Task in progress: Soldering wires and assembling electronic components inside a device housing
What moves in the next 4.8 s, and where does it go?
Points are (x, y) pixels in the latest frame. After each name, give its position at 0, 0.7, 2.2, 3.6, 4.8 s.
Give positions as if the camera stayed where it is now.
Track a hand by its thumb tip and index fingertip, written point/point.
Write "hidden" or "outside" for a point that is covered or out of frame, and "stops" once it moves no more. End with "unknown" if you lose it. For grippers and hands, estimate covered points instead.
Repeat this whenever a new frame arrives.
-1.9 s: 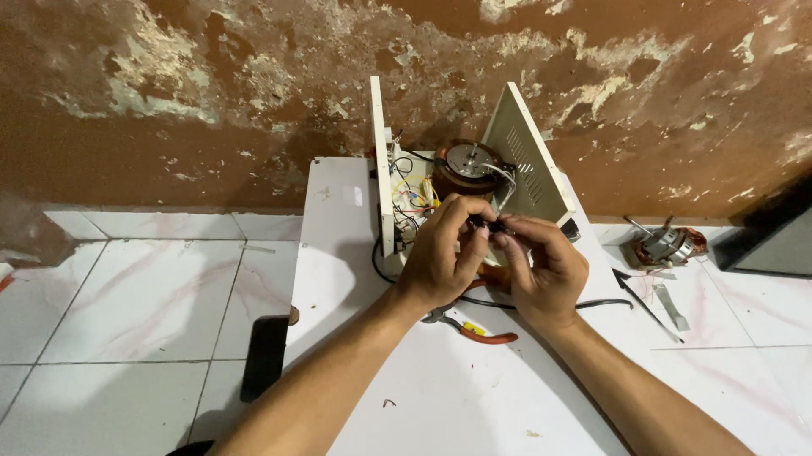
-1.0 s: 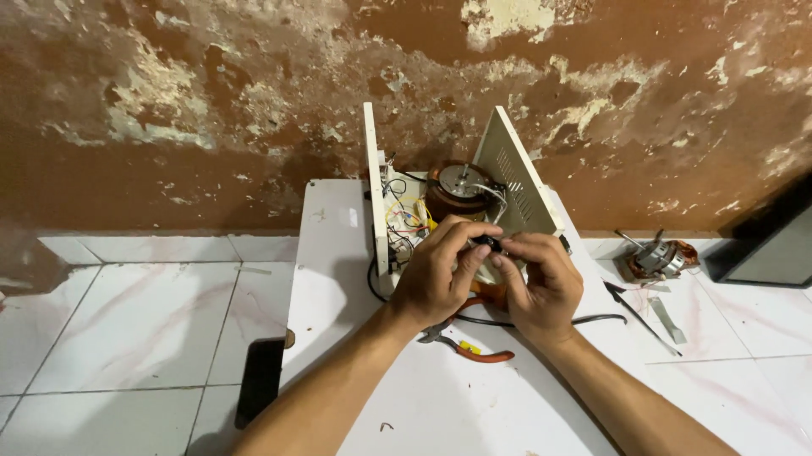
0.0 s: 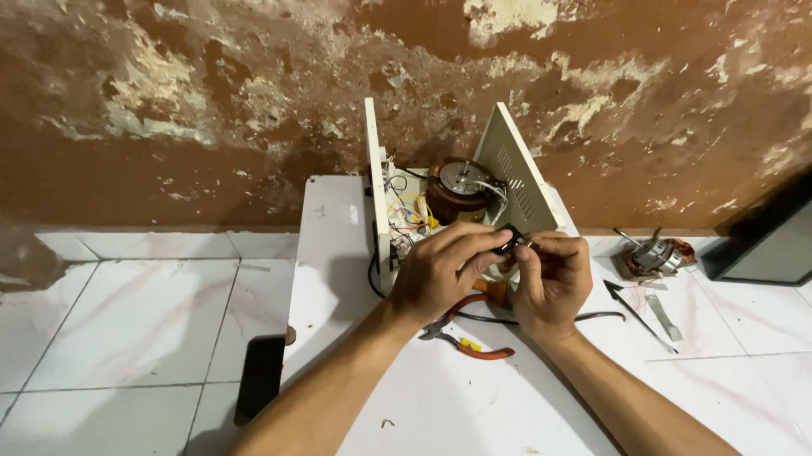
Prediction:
small black box-shaped component: (510, 239) (501, 243) (498, 247) (483, 237) (476, 231)
left hand: (503, 254)/(512, 237) (500, 249)/(510, 233) (508, 261)/(513, 227) (501, 251)/(489, 224) (487, 235)/(484, 218)
right hand: (520, 247)/(535, 248) (519, 247)/(526, 243) (520, 247)/(516, 231) (497, 256)/(494, 244) (461, 338)/(454, 325)

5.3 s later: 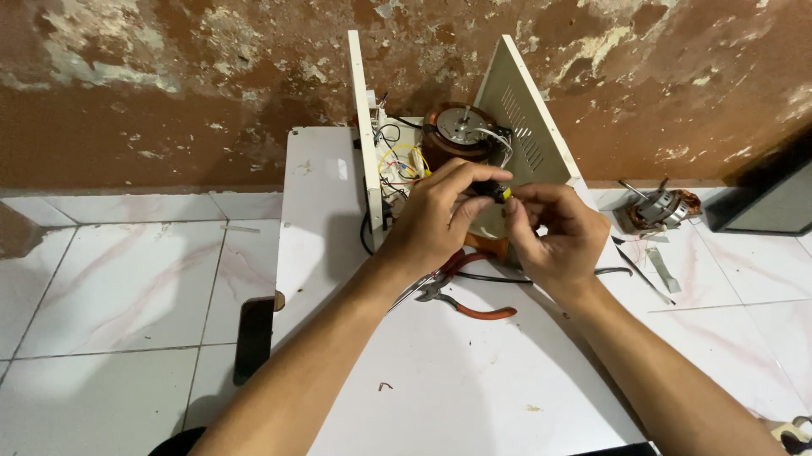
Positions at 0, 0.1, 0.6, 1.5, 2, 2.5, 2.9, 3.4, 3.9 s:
small black box-shaped component: (488, 189) (488, 189) (490, 186) (489, 186) (487, 184) (481, 190) (482, 191) (461, 164) (434, 152)
small yellow piece: (506, 194) (508, 193) (508, 189) (502, 190) (500, 187) (495, 194) (497, 195) (476, 163) (453, 154)
red-handled screwdriver: (429, 277) (429, 277) (429, 277) (429, 277) (429, 277) (429, 277) (429, 277) (429, 277) (472, 271)
left hand: (493, 194)/(508, 173) (497, 197)/(509, 173) (496, 193)/(509, 163) (493, 188)/(508, 162) (492, 190)/(500, 159) (494, 201)/(497, 181) (496, 199)/(501, 184) (474, 166)/(476, 150) (440, 151)/(445, 136)
right hand: (513, 197)/(519, 189) (514, 194)/(518, 188) (514, 192)/(517, 185) (509, 194)/(508, 189) (505, 194)/(507, 185) (498, 198)/(501, 198) (505, 197)/(502, 200) (447, 268)/(451, 252) (471, 262)/(465, 251)

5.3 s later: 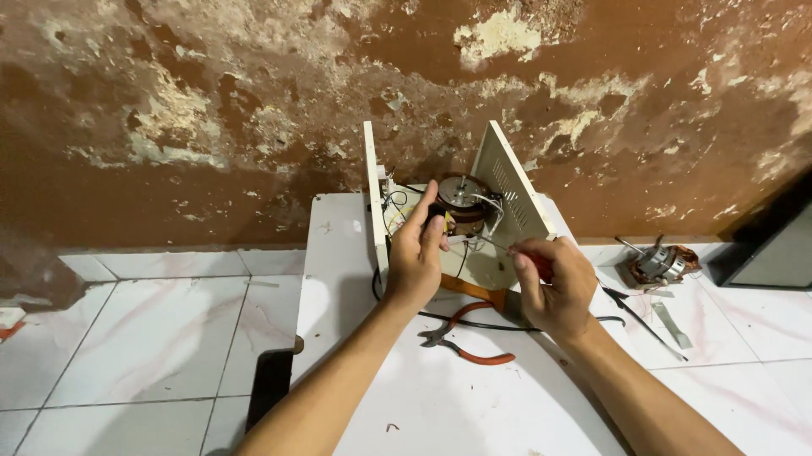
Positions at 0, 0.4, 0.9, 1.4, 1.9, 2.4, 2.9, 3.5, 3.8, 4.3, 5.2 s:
small black box-shaped component: (436, 215) (436, 217) (434, 217) (431, 214) (429, 213) (427, 211) (425, 209) (434, 212) (443, 215) (467, 227) (453, 229)
red-handled screwdriver: (523, 257) (519, 252) (513, 253) (510, 256) (505, 256) (498, 259) (490, 262) (480, 263) (474, 266) (474, 266) hidden
left hand: (434, 223)/(432, 189) (431, 218)/(437, 200) (430, 220)/(437, 202) (428, 218)/(432, 200) (426, 216)/(432, 198) (424, 215)/(431, 195) (420, 213)/(430, 193) (428, 214)/(440, 194) (435, 217)/(450, 198) (459, 226)/(475, 209) (458, 237)/(450, 218)
right hand: (519, 255)/(517, 245) (515, 254)/(518, 245) (519, 256)/(523, 257) (517, 258)/(515, 258) (510, 260)/(511, 253) (505, 268)/(506, 260) (491, 275)/(493, 263) (481, 272)/(474, 263) (479, 273)/(459, 267) (475, 275)/(451, 270) (446, 327)/(463, 342)

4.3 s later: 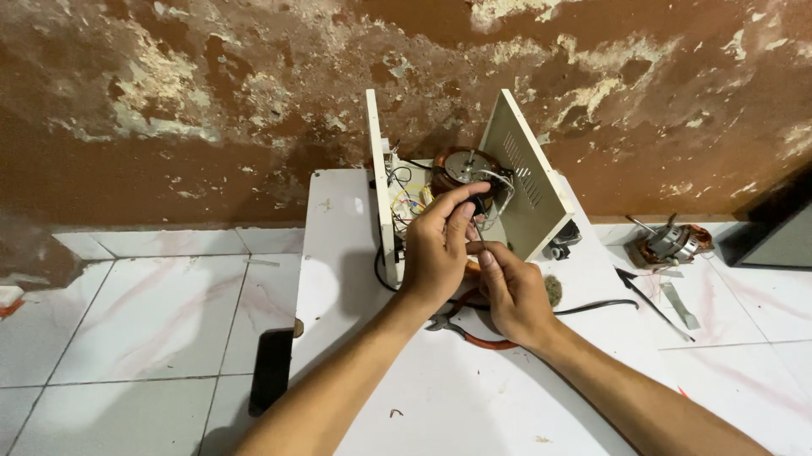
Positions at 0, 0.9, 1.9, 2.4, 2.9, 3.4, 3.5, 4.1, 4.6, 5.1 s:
small black box-shaped component: (476, 204) (459, 206) (497, 227) (502, 239) (510, 273) (500, 278) (501, 276) (493, 278) (497, 293) (497, 293)
small yellow piece: hidden hidden (501, 226) (509, 240) hidden hidden hidden hidden hidden hidden
red-handled screwdriver: (482, 246) hidden hidden (414, 416) (410, 414) (407, 412) (405, 415) (436, 399) stops
black rectangular speaker: (565, 238) (565, 238) (565, 238) (565, 238) (565, 238) (565, 238) (565, 238) (565, 238) (570, 232) (686, 160)
left hand: (467, 203)/(485, 185) (465, 214)/(457, 194) (488, 228)/(503, 222) (504, 238)/(508, 239) (524, 279)/(523, 271) (504, 292)/(510, 268) (505, 295)/(513, 263) (512, 285)/(513, 269) (515, 252)/(521, 247) (537, 275)/(541, 266)
right hand: (483, 255)/(458, 249) (452, 311)/(470, 326) (405, 394)/(425, 396) (424, 411)/(433, 405) (421, 404)/(433, 399) (422, 418)/(427, 396) (415, 418)/(429, 396) (476, 403)/(461, 351) (551, 232)/(580, 192) (690, 175)/(660, 180)

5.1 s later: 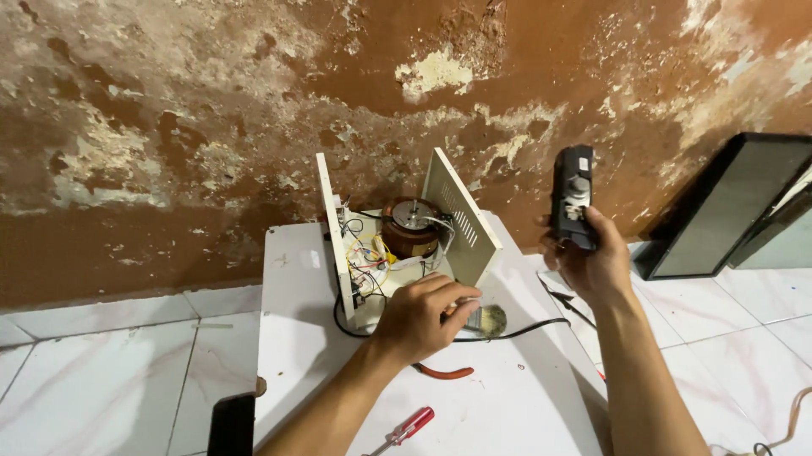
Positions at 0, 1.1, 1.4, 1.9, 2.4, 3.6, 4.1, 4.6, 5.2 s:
black rectangular speaker: (575, 198) (519, 406) (519, 393) (524, 376) (520, 365) (513, 356) stops
orange and black soldering iron: (614, 371) (614, 371) (614, 371) (614, 371) (644, 358) (619, 324) (620, 331) (618, 339) (616, 341)
left hand: (475, 302)/(478, 294) (508, 451)/(533, 376) (505, 428)/(514, 378) (518, 406)/(507, 365) (520, 394)/(505, 357) (520, 388)/(493, 356) stops
right hand: (581, 209)/(563, 213) (569, 427)/(521, 399) (602, 371)/(588, 344) (630, 404)/(618, 418) (660, 389)/(656, 395) (680, 368)/(665, 374) (682, 382)/(672, 384) (685, 390)/(675, 390) (687, 394)/(677, 392)

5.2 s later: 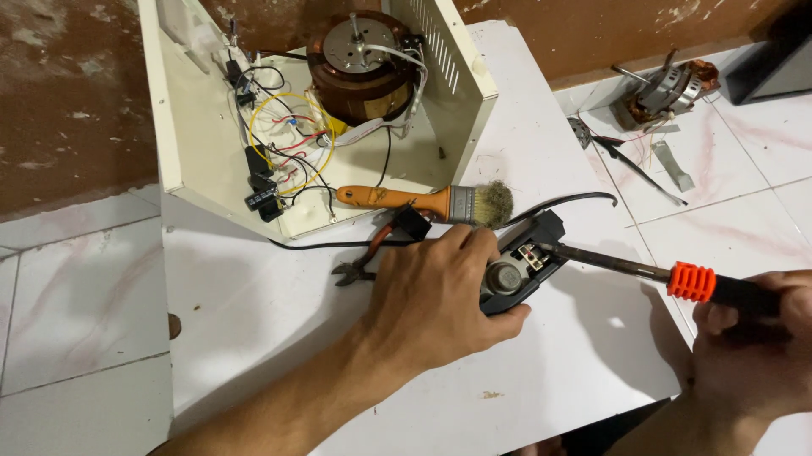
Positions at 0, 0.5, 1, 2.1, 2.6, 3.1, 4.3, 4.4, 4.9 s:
orange and black soldering iron: (719, 289) (719, 290) (718, 293) (718, 295) (719, 296) (717, 309) (714, 302) (715, 303) (713, 316)
right hand: (792, 300)/(772, 292) (770, 315)/(770, 291) (757, 312)/(768, 297) (784, 313)/(772, 303) (779, 314)/(773, 306) (737, 330)/(766, 315) (717, 334)/(736, 311) (747, 309)/(756, 322) (742, 305)/(745, 344)

